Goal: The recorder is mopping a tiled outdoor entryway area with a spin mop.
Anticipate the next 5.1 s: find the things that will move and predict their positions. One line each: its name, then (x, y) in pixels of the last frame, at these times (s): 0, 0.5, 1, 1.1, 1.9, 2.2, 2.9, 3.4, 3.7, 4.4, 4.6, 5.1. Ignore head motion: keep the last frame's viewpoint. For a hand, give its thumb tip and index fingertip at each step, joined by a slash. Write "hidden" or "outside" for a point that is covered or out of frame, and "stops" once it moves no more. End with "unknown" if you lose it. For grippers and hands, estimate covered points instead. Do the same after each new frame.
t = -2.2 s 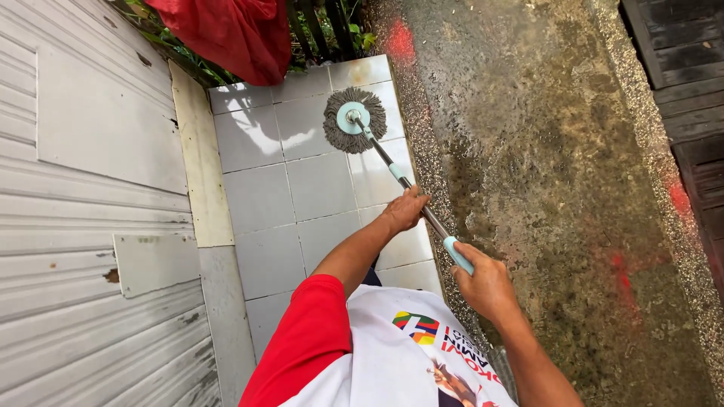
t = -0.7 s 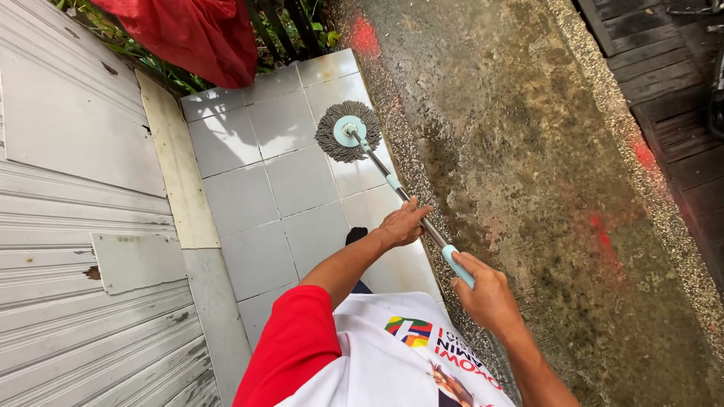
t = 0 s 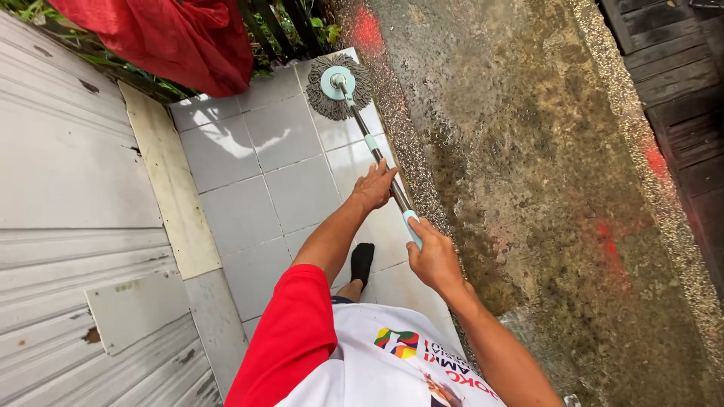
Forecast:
spin mop with gray head and light blue grip: (370, 142) (369, 139) (405, 225) (419, 248) (389, 192) (373, 143) (387, 228) (404, 302) (396, 282) (349, 155) (349, 155) (378, 255)
left hand: (390, 192)/(395, 169) (389, 196)/(393, 173) (426, 266)/(429, 251) (443, 286)/(446, 272) (413, 237)/(417, 224) (392, 192)/(399, 179) (410, 270)/(413, 255) (437, 340)/(435, 322) (429, 321)/(432, 304) (377, 197)/(386, 187) (374, 201)/(385, 187) (411, 303)/(419, 281)
right hand: (411, 247)/(410, 219) (416, 247)/(411, 221) (473, 357)/(463, 321) (494, 389)/(483, 350) (448, 308)/(444, 277) (421, 249)/(418, 222) (448, 361)/(438, 326) outside outside/(464, 386) (397, 261)/(400, 236) (393, 265)/(395, 239) (433, 384)/(435, 354)

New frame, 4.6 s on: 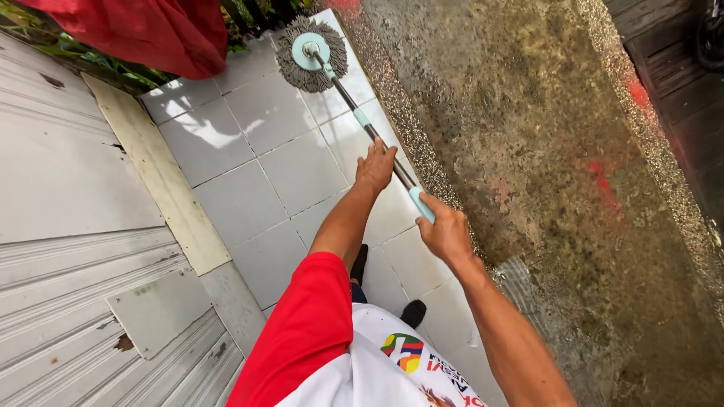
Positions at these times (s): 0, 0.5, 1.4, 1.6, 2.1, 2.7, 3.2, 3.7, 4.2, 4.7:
spin mop with gray head and light blue grip: (361, 116) (401, 216) (396, 226) (368, 182) (332, 117) (412, 217) (433, 266) (416, 194) (389, 97) (405, 166)
left hand: (385, 165)/(394, 150) (432, 262)/(437, 240) (431, 269)/(431, 256) (404, 228)/(406, 211) (365, 167)/(368, 145) (443, 266)/(446, 241) (460, 304)/(462, 281) (436, 236)/(443, 215) (400, 148)/(408, 141) (424, 214)/(425, 205)
right hand: (423, 221)/(421, 196) (473, 331)/(471, 302) (474, 344)/(471, 314) (440, 298)/(435, 269) (394, 209)/(387, 184) (490, 333)/(486, 303) (508, 384)/(506, 357) (485, 299)/(481, 276) (442, 195)/(438, 170) (466, 277)/(457, 252)

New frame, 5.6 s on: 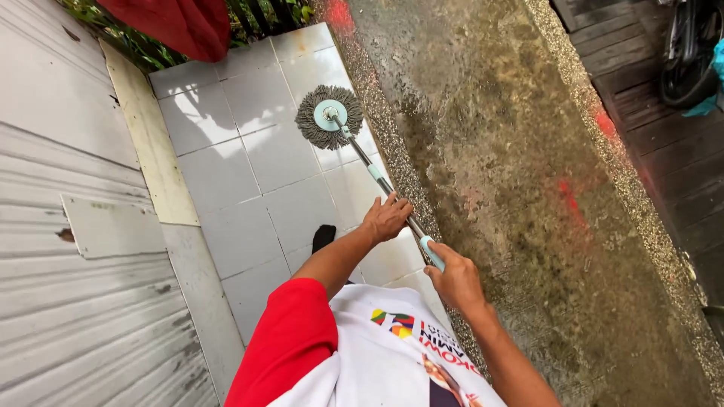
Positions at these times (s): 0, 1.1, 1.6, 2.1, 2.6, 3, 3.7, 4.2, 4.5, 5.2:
spin mop with gray head and light blue grip: (374, 172) (333, 77) (355, 169) (351, 161) (328, 71) (315, 64) (357, 170) (359, 174) (339, 133) (334, 101)
left hand: (405, 224)/(405, 210) (355, 131)/(365, 127) (386, 222)/(386, 211) (381, 211)/(382, 200) (361, 130)/(364, 118) (346, 121)/(350, 110) (405, 227)/(401, 215) (406, 227)/(404, 215) (385, 187)/(382, 175) (376, 161)/(379, 151)
right hand: (429, 271)/(428, 244) (376, 166)/(373, 142) (414, 273)/(407, 244) (399, 258)/(400, 230) (375, 157)/(374, 131) (359, 139)/(357, 117) (426, 271)/(419, 241) (426, 268)/(423, 241) (397, 216)/(393, 193) (389, 185)/(386, 161)

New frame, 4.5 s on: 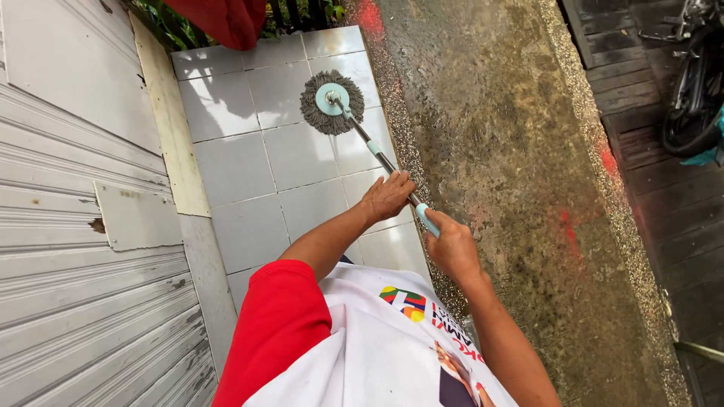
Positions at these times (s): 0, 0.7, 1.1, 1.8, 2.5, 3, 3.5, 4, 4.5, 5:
spin mop with gray head and light blue grip: (373, 147) (368, 114) (409, 185) (423, 214) (389, 110) (411, 158) (440, 257) (438, 253) (416, 163) (400, 113)
left hand: (410, 203)/(408, 191) (400, 175)/(403, 166) (440, 239)/(443, 229) (443, 260)/(451, 252) (404, 165)/(413, 159) (427, 213)/(438, 205) (465, 304)/(469, 300) (464, 302)/(467, 294) (433, 217)/(444, 211) (413, 170)/(423, 162)
right hand: (428, 236)/(426, 213) (421, 204)/(419, 180) (478, 288)/(475, 261) (490, 323)/(488, 296) (433, 199)/(431, 177) (462, 259)/(460, 234) (515, 387)/(509, 352) (510, 374)/(506, 345) (471, 262)/(469, 238) (445, 208)/(442, 185)

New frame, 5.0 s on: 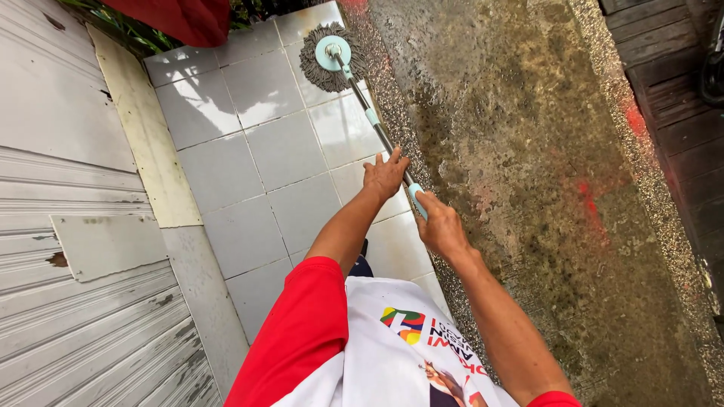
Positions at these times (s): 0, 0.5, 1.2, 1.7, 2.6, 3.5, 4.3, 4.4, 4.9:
spin mop with gray head and light blue grip: (372, 116) (392, 189) (415, 282) (383, 235) (376, 165) (395, 295) (343, 213) (345, 211) (371, 255)
left hand: (393, 174)/(404, 164) (414, 238)/(427, 232) (451, 323)/(451, 311) (417, 282)/(421, 270) (399, 220)/(401, 210) (432, 340)/(431, 328) (382, 259)/(386, 247) (382, 254)/(385, 242) (408, 295)/(410, 282)
right hand: (423, 219)/(419, 195) (453, 301)/(446, 274) outside/(490, 388) (449, 353)/(440, 326) (420, 273)/(416, 244) outside/(462, 383) (395, 321)/(394, 294) (393, 315)/(392, 288) (432, 380)/(429, 348)

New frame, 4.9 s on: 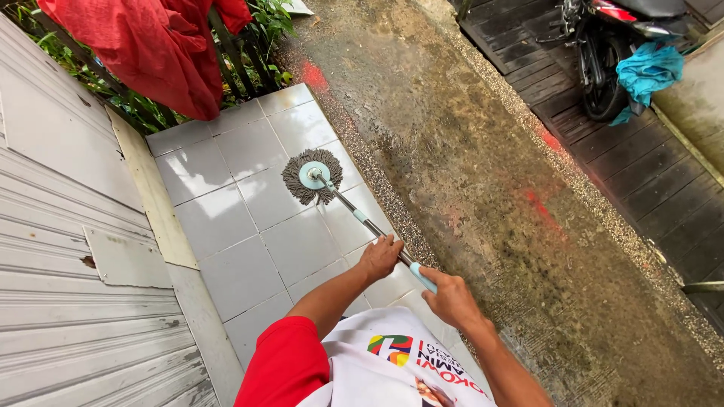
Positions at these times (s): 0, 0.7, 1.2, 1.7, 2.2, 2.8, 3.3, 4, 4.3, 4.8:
spin mop with gray head and light blue grip: (360, 216) (364, 224) (331, 166) (330, 167) (363, 225) (369, 241) (318, 190) (310, 179) (334, 216) (365, 253)
left hand: (398, 259)/(398, 249) (408, 268)/(408, 257) (367, 212)/(370, 203) (360, 214)/(364, 206) (405, 272)/(405, 262) (418, 288)/(417, 274) (354, 236)/(358, 226) (341, 229)/(346, 219) (371, 263)/(373, 252) (407, 296)/(401, 288)
right hand: (429, 297)/(421, 273) (442, 307)/(431, 282) (386, 236)/(380, 216) (377, 241)/(371, 220) (437, 317)/(426, 290) (461, 335)/(448, 310) (375, 266)/(367, 245) (359, 257)/(351, 234) (400, 300)/(387, 277) (436, 345)/(437, 314)

